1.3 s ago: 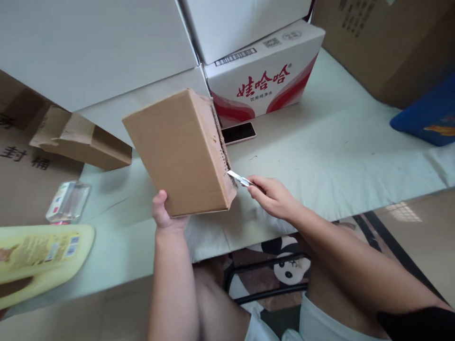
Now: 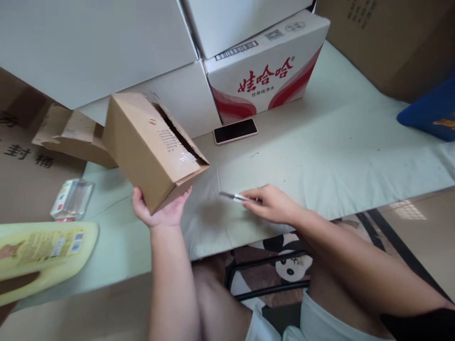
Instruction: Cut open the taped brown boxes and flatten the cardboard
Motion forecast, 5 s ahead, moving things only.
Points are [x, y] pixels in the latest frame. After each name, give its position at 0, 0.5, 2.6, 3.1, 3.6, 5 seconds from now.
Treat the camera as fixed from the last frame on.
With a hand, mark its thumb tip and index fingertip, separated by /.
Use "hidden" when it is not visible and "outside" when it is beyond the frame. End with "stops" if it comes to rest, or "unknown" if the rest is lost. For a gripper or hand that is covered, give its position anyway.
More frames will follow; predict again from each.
small brown cardboard box: [156, 150] [207, 162] [231, 160] [393, 19] hidden hidden
white utility knife: [240, 197] hidden hidden [260, 196] stops
small brown cardboard box: [77, 138] [77, 138] [77, 138] [77, 138] [77, 138] [221, 184]
left hand: [139, 184]/[159, 167] [159, 181]/[180, 176] [163, 182]/[167, 184] [162, 184]/[164, 187] [101, 215]/[109, 217] [148, 188]/[156, 183]
right hand: [245, 204]/[238, 204] [241, 199]/[236, 178] [286, 180]/[293, 185] [371, 98]/[385, 102] [182, 158]/[181, 156] [242, 183]/[247, 158]

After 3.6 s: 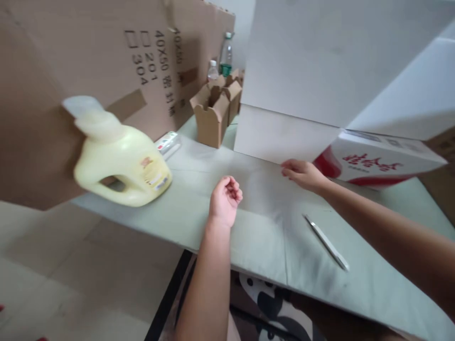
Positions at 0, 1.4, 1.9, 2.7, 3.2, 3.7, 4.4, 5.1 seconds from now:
white utility knife: [328, 243] [328, 243] [328, 243] [328, 243] [357, 233] [348, 222] [342, 224] [381, 235]
small brown cardboard box: [211, 117] [297, 212] [275, 193] [279, 173] [271, 168] [267, 173] [262, 165] [280, 182]
left hand: [230, 177]/[231, 182] [284, 184]/[282, 182] [260, 178]/[262, 174] [271, 185]/[272, 186] [276, 184]/[275, 183] [272, 186]/[269, 183] [267, 180]/[270, 180] [265, 181]/[269, 187]
right hand: [284, 173]/[280, 170] [355, 228]/[381, 214] [353, 224]/[335, 212] [332, 224]/[329, 217] [348, 231]/[339, 217] [340, 231]/[323, 214] [330, 231]/[320, 219] [329, 233]/[320, 218]

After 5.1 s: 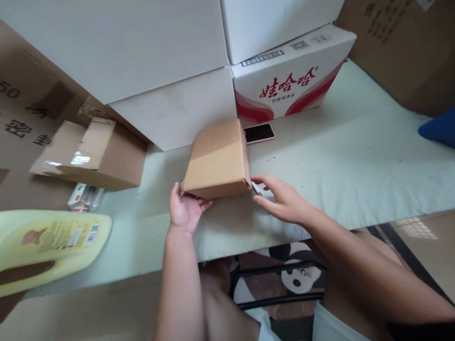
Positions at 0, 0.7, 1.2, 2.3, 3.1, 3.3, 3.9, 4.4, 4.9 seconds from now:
small brown cardboard box: [217, 161] [210, 171] [206, 162] [202, 163] [212, 162] [212, 163] [212, 165] [210, 168] [210, 168]
left hand: [178, 181]/[195, 180] [170, 188]/[175, 187] [178, 187]/[178, 187] [175, 185]/[177, 190] [180, 185]/[183, 186] [179, 185]/[182, 187] [175, 186]/[180, 188] stops
right hand: [254, 198]/[247, 184] [253, 202]/[248, 205] [253, 202]/[244, 173] [252, 200]/[244, 170] [248, 206]/[239, 182] [249, 205]/[239, 191] [254, 199]/[248, 191] [259, 191]/[254, 193] [260, 190]/[255, 185]

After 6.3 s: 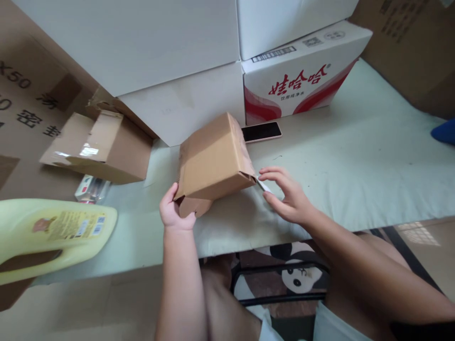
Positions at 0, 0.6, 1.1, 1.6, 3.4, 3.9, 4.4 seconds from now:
white utility knife: [264, 188] [272, 168] [266, 171] [265, 182] hidden hidden hidden
small brown cardboard box: [215, 161] [215, 156] [218, 161] [225, 166] [238, 170] [238, 190] [230, 189]
left hand: [177, 182]/[184, 180] [169, 184]/[177, 182] [175, 183]/[181, 181] [192, 181]/[190, 180] [184, 182]/[188, 182] unknown
right hand: [264, 192]/[256, 181] [274, 178]/[268, 166] [273, 178]/[260, 175] [269, 186]/[259, 191] [275, 177]/[276, 187] [285, 184]/[287, 194] [290, 165]/[288, 167]

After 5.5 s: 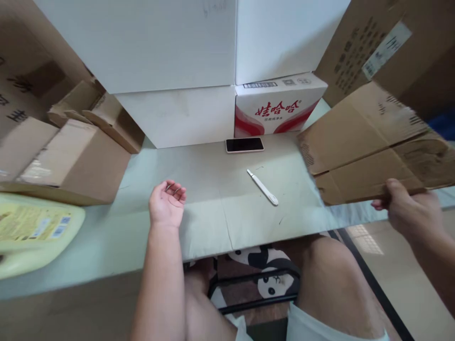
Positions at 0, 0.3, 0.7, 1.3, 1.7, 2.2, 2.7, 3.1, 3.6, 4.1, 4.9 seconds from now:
small brown cardboard box: [317, 116] [342, 97] [324, 113] stops
small brown cardboard box: [68, 163] [68, 163] [68, 163] [68, 163] [68, 163] [69, 175] [120, 182] [204, 207] [224, 211] [192, 170] [199, 186]
left hand: [165, 183]/[169, 184] [168, 182]/[171, 183] [144, 189]/[150, 192] [98, 207]/[105, 210] [102, 204]/[109, 207] [94, 208]/[99, 211] [41, 249]/[47, 250] [98, 202]/[123, 189] [186, 180]/[194, 175] [164, 177]/[172, 177] [173, 187]/[174, 172]

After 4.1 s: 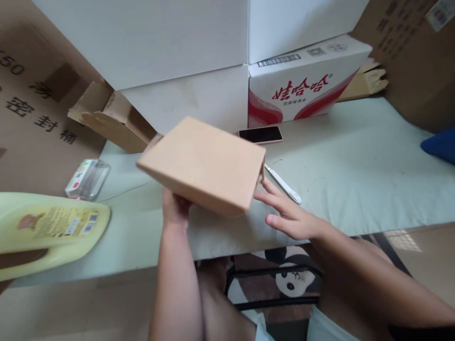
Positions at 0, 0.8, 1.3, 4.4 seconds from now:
white utility knife: [283, 185] [283, 185] [273, 173] [257, 209]
small brown cardboard box: [204, 166] [212, 183] hidden [217, 179]
left hand: [174, 176]/[183, 174] [184, 187]/[185, 169] unknown
right hand: [261, 223]/[241, 195] [249, 229]/[235, 220] [268, 191]/[267, 179] [248, 204]/[246, 200]

